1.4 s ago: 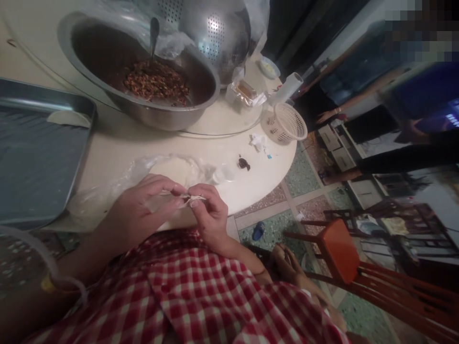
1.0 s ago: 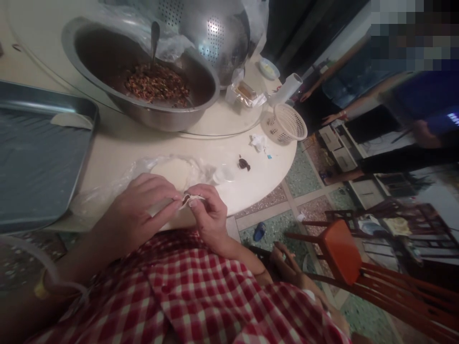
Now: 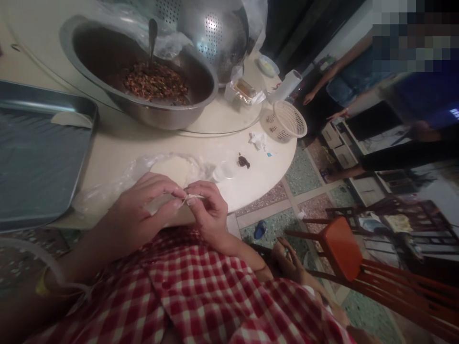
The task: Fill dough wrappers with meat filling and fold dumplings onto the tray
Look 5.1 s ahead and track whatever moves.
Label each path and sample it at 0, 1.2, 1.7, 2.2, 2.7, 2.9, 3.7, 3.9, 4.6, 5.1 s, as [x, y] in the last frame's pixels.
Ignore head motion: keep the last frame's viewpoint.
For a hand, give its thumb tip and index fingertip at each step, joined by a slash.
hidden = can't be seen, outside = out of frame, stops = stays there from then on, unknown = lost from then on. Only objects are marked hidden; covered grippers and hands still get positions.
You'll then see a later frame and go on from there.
folded dumpling: [178, 201] [171, 196] [174, 185] [178, 189] [180, 186] [180, 186] [186, 185] [187, 184] [189, 186] [191, 187]
left hand: [176, 200]/[183, 200] [178, 196]/[178, 182] [166, 172]/[172, 173] [176, 189]/[171, 185] [181, 189]/[179, 184] [182, 186]/[180, 182] [181, 189]/[184, 187] [181, 188]/[181, 184] [183, 190]/[184, 185] [185, 192]/[187, 190]
right hand: [186, 199]/[185, 197] [190, 193]/[183, 185] [193, 184]/[185, 159] [191, 194]/[190, 188] [199, 191]/[195, 188] [199, 194]/[192, 194] [201, 185]/[205, 188] [199, 184]/[202, 181] [206, 186]/[202, 187] [202, 189]/[200, 182]

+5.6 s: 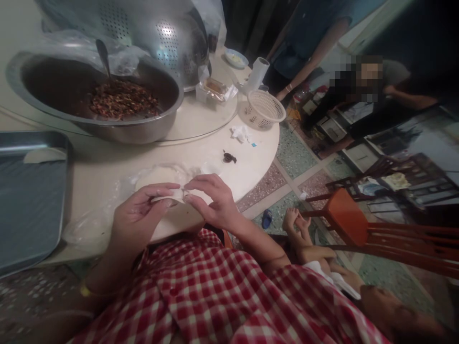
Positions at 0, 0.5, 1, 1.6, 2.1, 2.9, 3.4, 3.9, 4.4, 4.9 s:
folded dumpling: [172, 196] [177, 196] [173, 200] [172, 197] [171, 196] [176, 193] [179, 193] [179, 196] [176, 193] [181, 192]
left hand: [171, 200]/[171, 196] [178, 200]/[177, 196] [181, 199]/[178, 199] [181, 196]/[175, 197] [178, 196]/[175, 192] [177, 192]/[181, 188] [182, 193]/[181, 191] [188, 196]/[187, 195] [184, 192]/[182, 185] [184, 191]/[185, 189]
right hand: [185, 196]/[181, 191] [190, 186]/[190, 193] [185, 192]/[185, 200] [183, 193]/[175, 196] [182, 191]/[180, 200] [188, 192]/[185, 194] [193, 192]/[190, 193] [189, 187]/[188, 191] [192, 195]/[179, 195] [191, 195]/[188, 195]

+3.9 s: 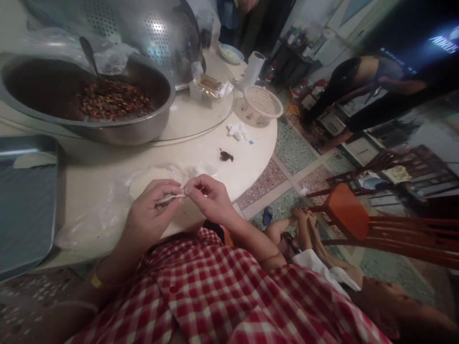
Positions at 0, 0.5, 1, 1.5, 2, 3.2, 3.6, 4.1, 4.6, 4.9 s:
folded dumpling: [173, 197] [169, 194] [175, 193] [181, 209] [184, 204] [191, 202] [188, 203] [189, 203] [188, 204] [191, 201]
left hand: [182, 197]/[182, 196] [178, 193]/[176, 186] [178, 192]/[180, 189] [187, 207]/[193, 206] [183, 205]/[188, 205] [190, 205]/[199, 197] [185, 206]/[190, 204] [198, 206]/[196, 206] [182, 202]/[188, 200] [182, 201]/[185, 190]
right hand: [183, 188]/[183, 192] [185, 196]/[173, 196] [185, 196]/[182, 196] [188, 173]/[159, 175] [189, 177]/[169, 174] [200, 178]/[181, 172] [199, 178]/[177, 171] [197, 182]/[179, 173] [199, 182]/[180, 171] [204, 181]/[187, 169]

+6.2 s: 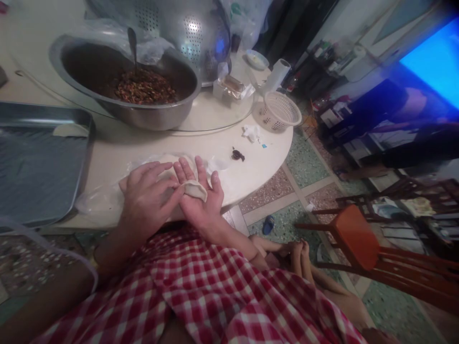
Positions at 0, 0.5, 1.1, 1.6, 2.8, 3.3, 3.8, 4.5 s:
folded dumpling: [193, 190] [188, 191] [184, 197] [184, 199] [185, 206] [187, 201] [174, 196] [100, 200]
left hand: [181, 187]/[177, 187] [173, 190]/[171, 188] [174, 192]/[175, 192] [176, 195]/[178, 195] [189, 206]/[190, 206] [174, 201]/[183, 191] [156, 197]/[154, 195] [76, 196]/[100, 194]
right hand: [212, 171]/[196, 157] [208, 171]/[193, 158] [201, 170]/[181, 163] [194, 174]/[177, 166] [188, 182]/[176, 180] [201, 178]/[182, 168] [193, 170]/[168, 160] [114, 167]/[74, 157]

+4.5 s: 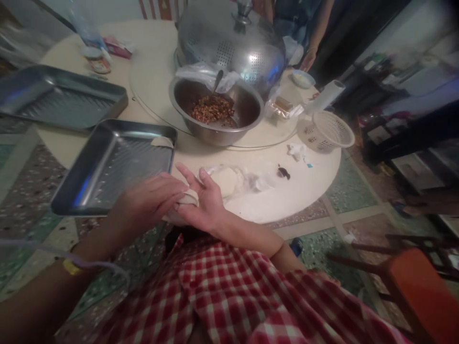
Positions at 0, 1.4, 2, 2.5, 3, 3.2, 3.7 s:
folded dumpling: [186, 199] [160, 152] stops
left hand: [179, 194]/[188, 195] [153, 148]/[155, 150] [152, 148]/[153, 147] [175, 153]/[170, 155] [225, 170]/[226, 167] [223, 171]/[224, 168] [225, 169]/[221, 171]
right hand: [195, 174]/[174, 164] [238, 164]/[222, 162] [248, 167]/[233, 164] [266, 179]/[258, 178] [250, 199]/[245, 195] [253, 200]/[247, 196] [247, 195]/[241, 191]

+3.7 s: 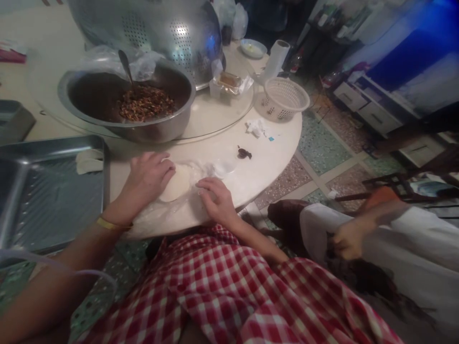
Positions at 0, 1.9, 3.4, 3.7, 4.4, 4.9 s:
round dough wrapper: [176, 182] [175, 182] [175, 182] [170, 183] [167, 181] [167, 172]
right hand: [199, 191]/[191, 188] [174, 181]/[173, 187] [178, 179]/[178, 183] [184, 174]/[183, 179] [155, 196]/[159, 193] [161, 151]/[161, 155]

